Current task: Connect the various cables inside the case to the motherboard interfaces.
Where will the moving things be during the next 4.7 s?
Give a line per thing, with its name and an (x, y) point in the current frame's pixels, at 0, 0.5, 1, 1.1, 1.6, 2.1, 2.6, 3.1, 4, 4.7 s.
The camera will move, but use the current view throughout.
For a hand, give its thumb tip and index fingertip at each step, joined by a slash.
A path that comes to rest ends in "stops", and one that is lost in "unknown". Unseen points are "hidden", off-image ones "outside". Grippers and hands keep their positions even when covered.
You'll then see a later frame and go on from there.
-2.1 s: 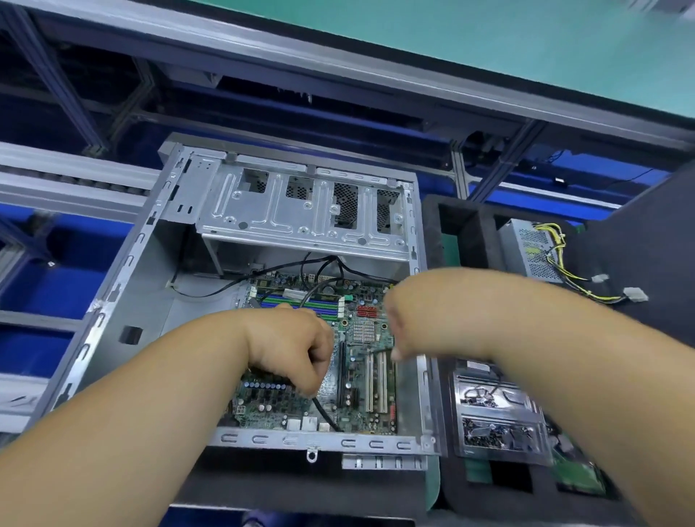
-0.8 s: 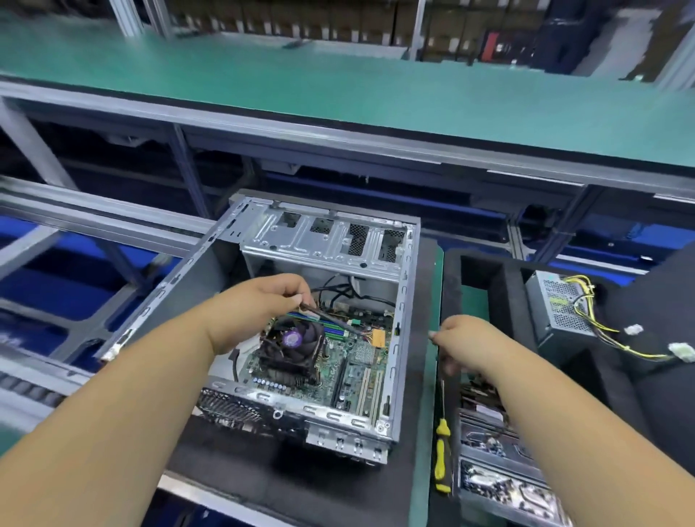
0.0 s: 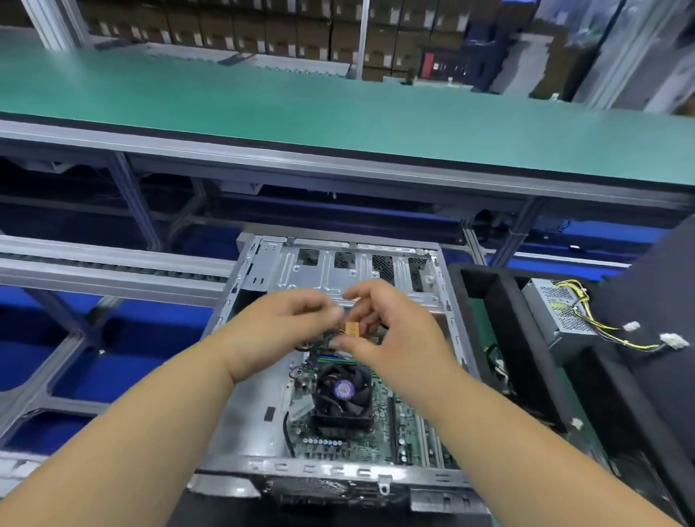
black cable with orange connector: (341, 329) (276, 319) (358, 311) (376, 320) (369, 333) (364, 333) (364, 334) (365, 334) (370, 388) (372, 390)
left hand: (342, 313)/(345, 326) (290, 291)/(295, 304) (365, 319)/(368, 313) (385, 330)/(385, 318) (426, 368)/(420, 361) (414, 353)/(413, 353) (428, 355)/(420, 344) (433, 395)/(420, 384) (446, 462)/(445, 450) (448, 459)/(445, 450)
right hand: (330, 342)/(340, 300) (292, 323)/(312, 275) (366, 321)/(371, 309) (386, 330)/(391, 318) (473, 321)/(465, 313) (476, 333)/(466, 324) (478, 335)/(467, 324) (483, 338)/(473, 328) (484, 343)/(472, 333) (453, 335)/(441, 325)

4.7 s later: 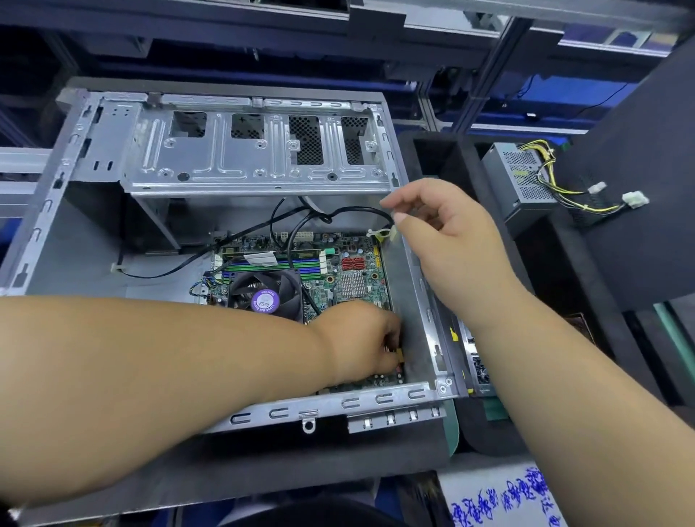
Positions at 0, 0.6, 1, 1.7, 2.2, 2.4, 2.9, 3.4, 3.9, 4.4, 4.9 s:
right hand: (400, 217)/(383, 205) (404, 229)/(375, 211) (411, 236)/(376, 211) stops

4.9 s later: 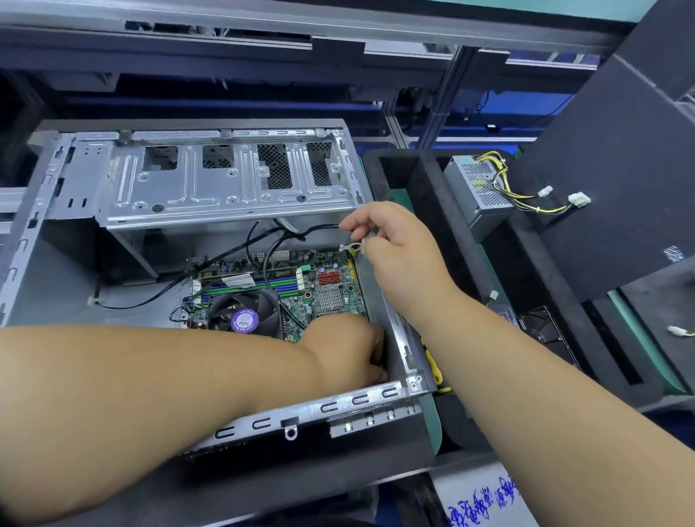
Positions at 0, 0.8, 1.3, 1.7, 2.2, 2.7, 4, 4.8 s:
black cable with orange connector: (286, 311) (287, 315) (285, 315) (278, 294) (269, 267) (310, 340) stops
black cable with yellow connector: hidden hidden hidden hidden hidden (246, 240) (271, 234) (294, 235)
right hand: (377, 249)/(345, 232) (378, 248)/(345, 230) (379, 247)/(345, 230) (377, 247)/(345, 231) (382, 246)/(346, 228) (399, 212)/(366, 189) (266, 241)/(283, 237) (303, 240)/(313, 228)

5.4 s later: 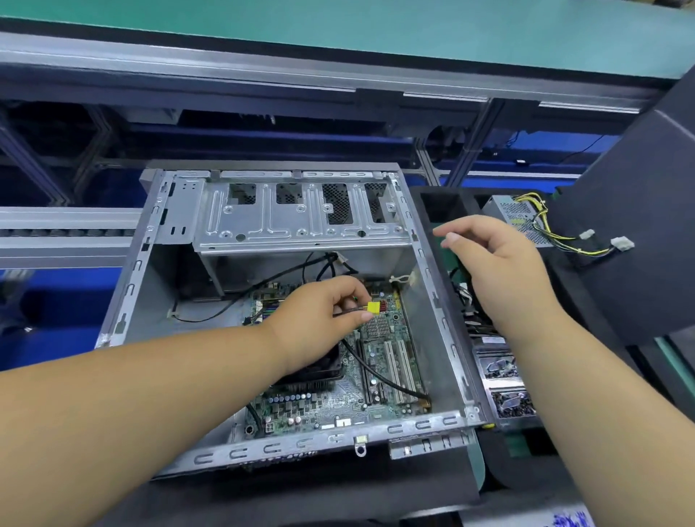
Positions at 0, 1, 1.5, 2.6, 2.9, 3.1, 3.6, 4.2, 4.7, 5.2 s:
black cable with yellow connector: (357, 309) (363, 312) (362, 308) (305, 272) (305, 273) (304, 272) (318, 283) stops
left hand: (370, 316)/(369, 309) (373, 318)/(381, 312) (371, 313)/(381, 310) (381, 293)/(376, 294) (391, 298)/(376, 292) (394, 301)/(377, 294) (397, 299)/(381, 293) (396, 298)/(379, 294) (396, 296)/(379, 295) (407, 301)/(386, 296)
right hand: (451, 235)/(437, 231) (443, 246)/(430, 238) (443, 249)/(429, 241) (445, 235)/(434, 224) (458, 244)/(445, 229) (463, 249)/(446, 232) (472, 261)/(448, 236) (474, 266)/(443, 235) (473, 269)/(442, 238) (460, 267)/(428, 233)

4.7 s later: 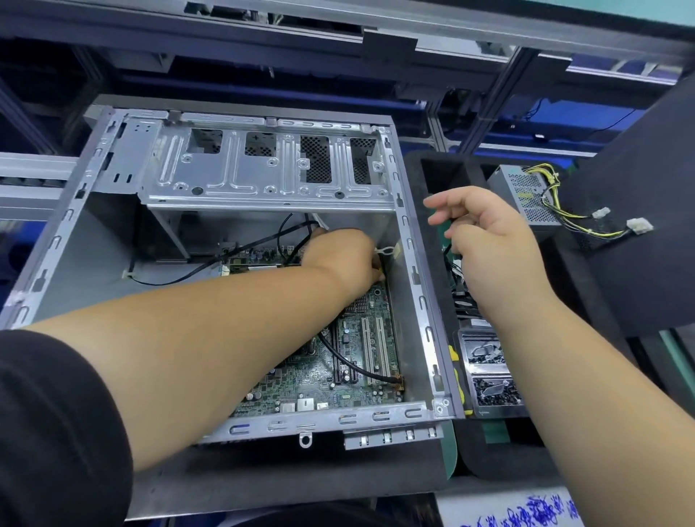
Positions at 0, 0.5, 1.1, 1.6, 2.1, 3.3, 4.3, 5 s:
left hand: (380, 269)/(361, 267) (390, 275)/(369, 269) (382, 274)/(362, 275) (381, 275)/(364, 272) (389, 271)/(369, 270) stops
right hand: (462, 242)/(428, 203) (447, 239)/(411, 196) (461, 244)/(425, 203) (455, 247)/(422, 209) (464, 239)/(428, 198) (470, 224)/(435, 184) (468, 223)/(432, 188) (469, 231)/(431, 197)

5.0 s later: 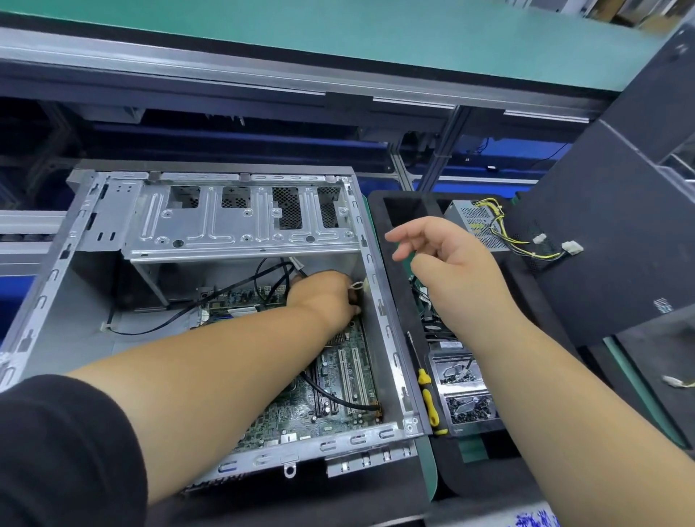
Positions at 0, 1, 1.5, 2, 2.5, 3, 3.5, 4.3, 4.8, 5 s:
black cable with yellow connector: (276, 285) (310, 292) (310, 292) (310, 292) hidden hidden hidden hidden hidden hidden
thin black cable with white label and connector: (199, 303) (263, 278) (221, 289) (216, 291) (206, 317) (176, 271) (150, 289) (226, 266) (255, 298) (254, 312)
left hand: (356, 303)/(346, 302) (269, 291)/(260, 283) (187, 308)/(193, 302) (177, 319)/(175, 323) (171, 313)/(196, 311) (188, 274)/(204, 274) (216, 270)/(165, 279) (214, 242)/(146, 258) (284, 290)/(268, 292) (271, 288)/(272, 300)
right hand: (421, 267)/(387, 240) (371, 235)/(337, 210) (299, 257)/(262, 250) (302, 268)/(263, 267) (284, 303)/(291, 297) (243, 323)/(213, 317) (241, 331)/(243, 330) (306, 281)/(315, 298) (281, 304)/(267, 305) (267, 310)/(262, 296)

